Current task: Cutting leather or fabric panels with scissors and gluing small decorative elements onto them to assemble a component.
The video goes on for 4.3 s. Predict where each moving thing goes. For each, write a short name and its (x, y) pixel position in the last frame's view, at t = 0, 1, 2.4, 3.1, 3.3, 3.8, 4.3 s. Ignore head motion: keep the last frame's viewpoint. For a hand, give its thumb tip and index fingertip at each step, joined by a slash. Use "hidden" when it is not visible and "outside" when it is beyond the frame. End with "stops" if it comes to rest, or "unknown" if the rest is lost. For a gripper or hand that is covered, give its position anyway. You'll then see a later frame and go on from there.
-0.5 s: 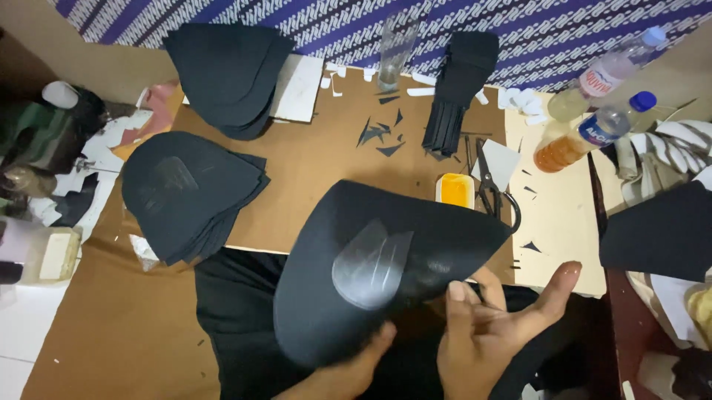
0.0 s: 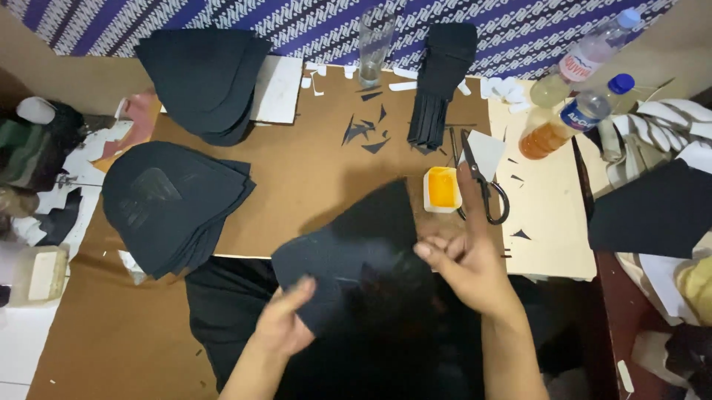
black curved leather panel: (358, 272) (329, 220) (364, 234) (364, 234) (366, 235) (366, 240) (365, 241)
left hand: (288, 271)/(317, 252) (298, 255)/(326, 229) (335, 292)/(347, 259) (336, 291)/(345, 257) (335, 285)/(352, 261) (340, 292)/(359, 264) (338, 294)/(355, 265)
right hand: (422, 243)/(465, 169) (451, 212)/(456, 206) (397, 303)/(388, 281) (396, 306)/(379, 285) (398, 309)/(377, 293) (400, 324)/(383, 286) (393, 335)/(377, 289)

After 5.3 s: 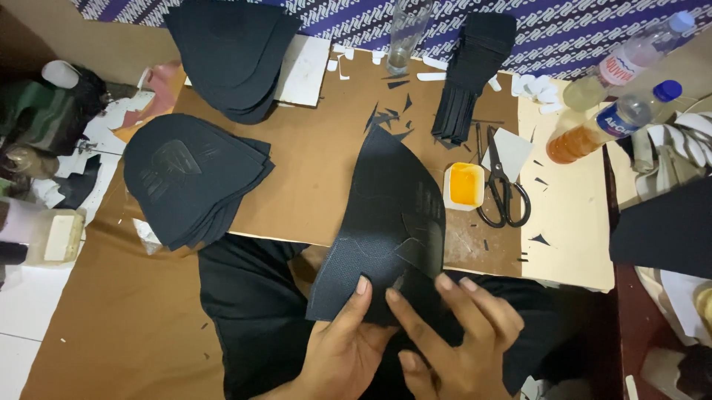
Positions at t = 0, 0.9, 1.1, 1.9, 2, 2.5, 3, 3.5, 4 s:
black curved leather panel: (384, 231) (384, 232) (385, 233) (384, 233) (357, 223) (343, 210) (349, 205) (360, 213) (372, 220)
left hand: (361, 281)/(381, 257) (363, 287)/(383, 257) (362, 286)/(381, 256) (339, 267)/(345, 236) (320, 255)/(337, 227) (295, 241)/(309, 213) (300, 237)/(318, 210) (323, 251)/(338, 221) (342, 272)/(359, 237)
right hand: (408, 354)/(397, 297) (409, 350)/(403, 297) (418, 339)/(410, 280) (629, 270)/(647, 239) (533, 222)/(548, 200) (473, 202)/(466, 191) (482, 212)/(483, 206) (485, 225)/(493, 225) (417, 299)/(408, 275)

